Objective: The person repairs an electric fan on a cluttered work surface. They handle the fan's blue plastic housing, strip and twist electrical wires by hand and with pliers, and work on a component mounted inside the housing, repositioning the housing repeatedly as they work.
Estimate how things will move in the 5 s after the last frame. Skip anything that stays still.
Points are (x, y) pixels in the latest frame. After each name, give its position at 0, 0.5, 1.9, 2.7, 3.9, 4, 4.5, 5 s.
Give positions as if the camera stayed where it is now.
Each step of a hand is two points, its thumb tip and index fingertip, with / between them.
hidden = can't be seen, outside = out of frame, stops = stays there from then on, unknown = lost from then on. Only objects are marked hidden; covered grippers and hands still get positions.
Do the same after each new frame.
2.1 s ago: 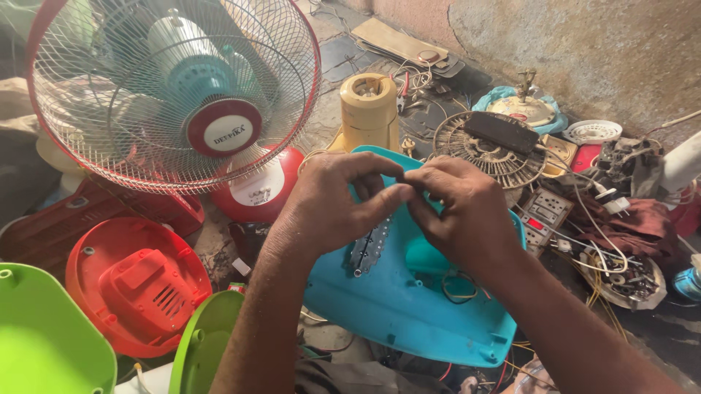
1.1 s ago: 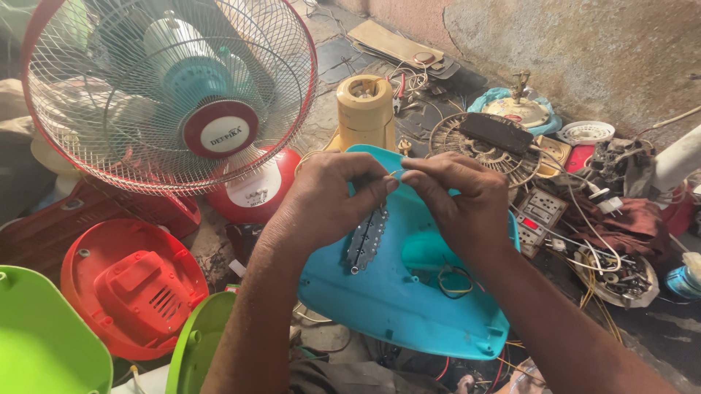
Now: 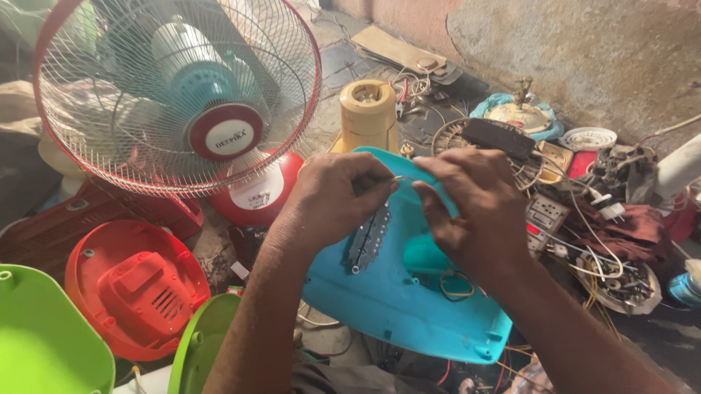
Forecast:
thin yellow wire: (401, 178) (403, 201) (397, 217) (393, 217) hidden hidden (384, 226) (381, 226)
left hand: (393, 188)/(387, 181) (384, 175)/(390, 163) (388, 220)/(375, 214) (382, 228)/(377, 215) (393, 235)/(375, 221) (390, 235)/(374, 219) (377, 234)/(378, 215) (374, 239)/(373, 222)
right hand: (425, 186)/(426, 164) (416, 213)/(414, 204) (395, 241)/(399, 230) (387, 261)/(400, 215) (380, 267)/(390, 234) (377, 266)/(391, 230) (391, 253)/(385, 236) (412, 245)/(415, 207)

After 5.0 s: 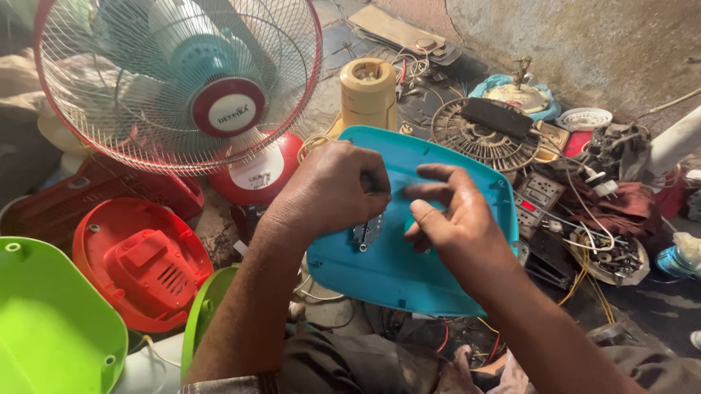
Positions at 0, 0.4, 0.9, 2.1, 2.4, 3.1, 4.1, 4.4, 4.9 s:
blue plastic fan base housing: (411, 223) (407, 223) (408, 221) (411, 232) (410, 232) (404, 234) (396, 230) stops
thin yellow wire: (388, 192) (386, 193) (383, 193) (383, 205) (381, 207) (380, 205) (369, 204) stops
left hand: (382, 202)/(381, 187) (388, 209)/(379, 191) (372, 204)/(378, 187) (369, 211)/(379, 195) (366, 209)/(375, 199) (368, 207)/(376, 196) (357, 202)/(361, 195) (358, 203)/(362, 197) (354, 207)/(358, 201)
right hand: (418, 208)/(420, 174) (405, 204)/(394, 187) (395, 214)/(382, 187) (381, 227)/(370, 202) (380, 220)/(369, 207) (373, 221)/(372, 200) (369, 220)/(362, 192) (372, 230)/(366, 195) (387, 224)/(377, 199)

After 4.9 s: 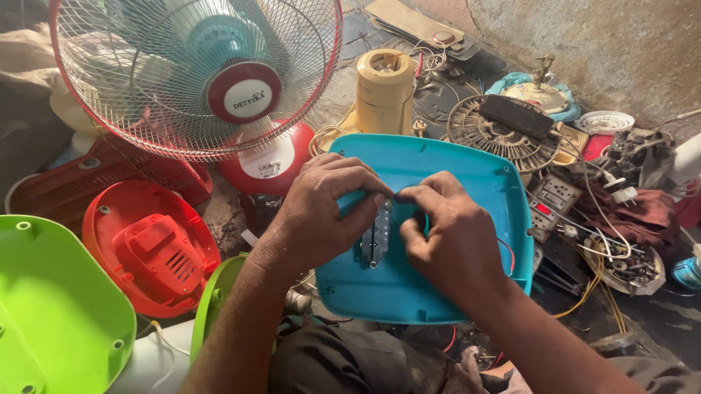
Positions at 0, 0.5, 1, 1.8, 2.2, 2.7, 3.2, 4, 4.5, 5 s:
blue plastic fan base housing: (422, 230) (420, 229) (423, 230) (424, 220) (425, 220) (429, 217) (424, 224) (406, 246) (412, 236) (409, 244)
thin yellow wire: (394, 198) (393, 211) (397, 212) (396, 200) (395, 192) (404, 205) (397, 220) (387, 244) (400, 235) (393, 227)
left hand: (379, 202)/(383, 197) (382, 198)/(387, 190) (383, 199)/(392, 182) (380, 186)/(386, 157) (384, 201)/(385, 188) (388, 202)/(387, 191) (389, 203)/(369, 178) (355, 221)/(355, 198) (386, 243)/(377, 228) (371, 241)/(363, 239)
right hand: (410, 221)/(401, 195) (399, 220)/(403, 209) (407, 225)/(406, 214) (409, 213)/(404, 195) (407, 200)/(402, 190) (413, 216)/(413, 181) (406, 213)/(401, 177) (386, 219)/(383, 211) (394, 214)/(396, 206) (393, 223)/(394, 212)

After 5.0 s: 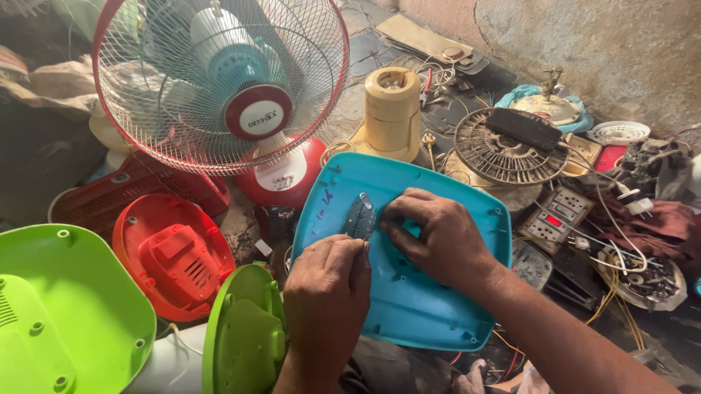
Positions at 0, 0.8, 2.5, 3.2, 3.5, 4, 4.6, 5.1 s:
blue plastic fan base housing: (401, 252) (394, 244) (394, 244) (395, 244) (395, 247) (395, 251) (390, 236) (394, 235)
thin yellow wire: (385, 235) (374, 223) (374, 223) (374, 223) (374, 223) hidden hidden hidden
left hand: (365, 248)/(357, 246) (364, 243)/(357, 240) (362, 244)/(354, 239) (362, 242)/(352, 239) (353, 232)/(346, 230) (364, 236)/(367, 221) (376, 214)/(380, 205) (380, 208)/(377, 207)
right hand: (388, 232)/(389, 222) (408, 219)/(408, 198) (390, 230)/(386, 217) (391, 238)/(387, 222) (415, 204)/(402, 148) (423, 210)/(413, 163) (430, 192)/(430, 157) (400, 215)/(393, 205)

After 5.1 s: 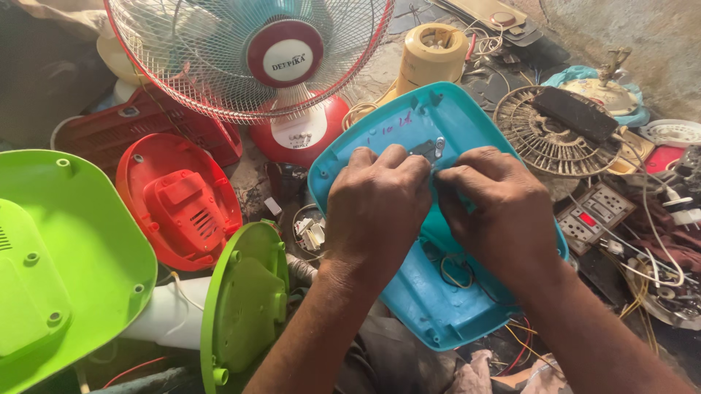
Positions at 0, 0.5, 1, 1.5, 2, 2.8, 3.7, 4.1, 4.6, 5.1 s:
thin yellow wire: hidden hidden hidden hidden hidden hidden hidden hidden (437, 183) (422, 183)
left hand: (423, 180)/(420, 178) (425, 183)/(417, 180) (422, 178)/(413, 178) (426, 184)/(416, 175) (424, 179)/(413, 174) (427, 176)/(430, 166) (413, 187)/(432, 169) (422, 189)/(424, 167) (415, 173)/(417, 163) (412, 189)/(407, 183)
right hand: (444, 190)/(440, 178) (442, 195)/(437, 177) (456, 198)/(436, 174) (470, 190)/(444, 170) (467, 186)/(434, 170) (477, 181)/(457, 153) (471, 191)/(459, 122) (461, 196)/(445, 134) (436, 194)/(453, 167) (430, 188)/(441, 174)

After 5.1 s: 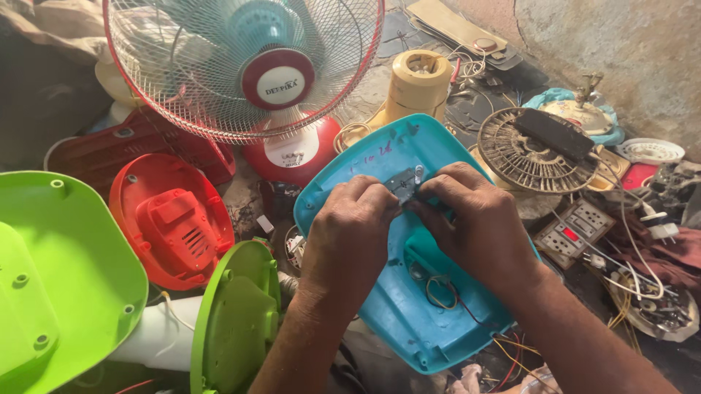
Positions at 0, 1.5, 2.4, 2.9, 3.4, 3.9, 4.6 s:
thin yellow wire: (405, 204) (405, 209) (404, 210) (405, 207) (405, 204) (400, 218) (392, 239)
left hand: (397, 209)/(392, 203) (397, 225)/(390, 219) (396, 229)/(389, 223) (398, 227)/(390, 220) (398, 227)/(389, 222) (386, 250)/(383, 236) (385, 247)/(384, 244)
right hand: (415, 208)/(424, 195) (422, 219)/(417, 202) (412, 205)/(416, 204) (420, 208)/(427, 199) (422, 205)/(415, 199) (425, 211)/(423, 196) (404, 250)/(400, 232)

